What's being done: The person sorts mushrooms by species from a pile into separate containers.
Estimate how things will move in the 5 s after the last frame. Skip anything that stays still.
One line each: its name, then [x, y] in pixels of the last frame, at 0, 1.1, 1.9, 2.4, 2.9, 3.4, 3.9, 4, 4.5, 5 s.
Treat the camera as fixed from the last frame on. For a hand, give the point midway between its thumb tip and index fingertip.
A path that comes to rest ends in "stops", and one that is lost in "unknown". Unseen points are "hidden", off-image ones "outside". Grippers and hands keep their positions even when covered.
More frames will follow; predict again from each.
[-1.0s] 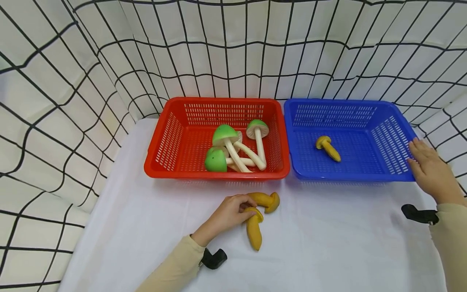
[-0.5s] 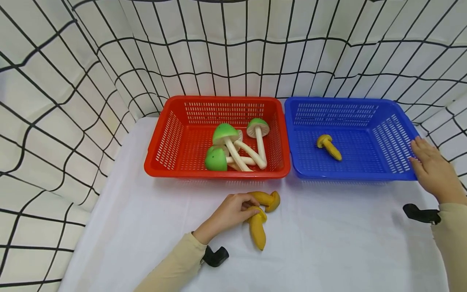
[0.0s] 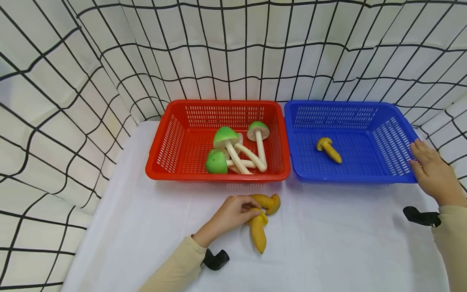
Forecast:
large yellow toy mushroom: [258, 230] [275, 218] [293, 183] [295, 174] [299, 163] [307, 158] [315, 152] [315, 153] [312, 156] [331, 164]
left hand: [252, 211] [268, 197] [283, 164] [284, 155] [289, 145] [296, 141] [305, 137] [307, 139] [308, 145] [304, 144]

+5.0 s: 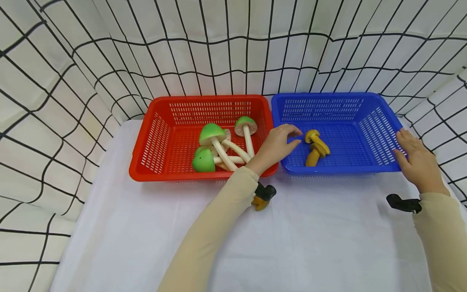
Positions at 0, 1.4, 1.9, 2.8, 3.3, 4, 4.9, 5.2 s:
large yellow toy mushroom with a marked cap: [259, 202] [259, 202] [259, 202] [260, 198] [261, 200] [272, 203] [280, 197] [279, 191]
left hand: [292, 138] [285, 170] [257, 199] [254, 198] [254, 200] [266, 204] [268, 196] [265, 190]

